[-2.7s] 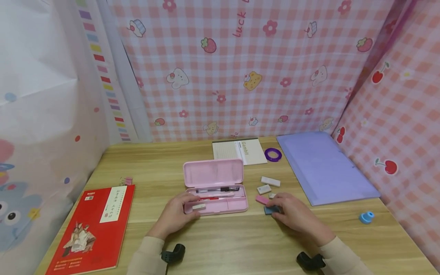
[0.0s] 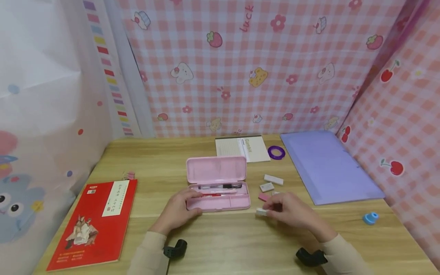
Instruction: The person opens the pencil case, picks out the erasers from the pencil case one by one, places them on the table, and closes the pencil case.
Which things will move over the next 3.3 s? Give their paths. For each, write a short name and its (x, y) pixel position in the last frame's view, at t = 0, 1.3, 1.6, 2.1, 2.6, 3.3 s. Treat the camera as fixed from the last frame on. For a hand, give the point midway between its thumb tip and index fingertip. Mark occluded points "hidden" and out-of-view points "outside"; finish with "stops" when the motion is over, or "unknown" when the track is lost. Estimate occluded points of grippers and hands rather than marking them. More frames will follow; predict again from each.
small white eraser: (262, 212) (286, 218) stops
pink pencil case: (218, 184) (218, 184) (218, 184) (218, 184) (218, 185) (219, 195)
left hand: (202, 200) (202, 199) (202, 192) (186, 169) (191, 167) (195, 187)
right hand: (262, 208) (282, 214) (279, 192) (251, 165) (242, 163) (244, 183)

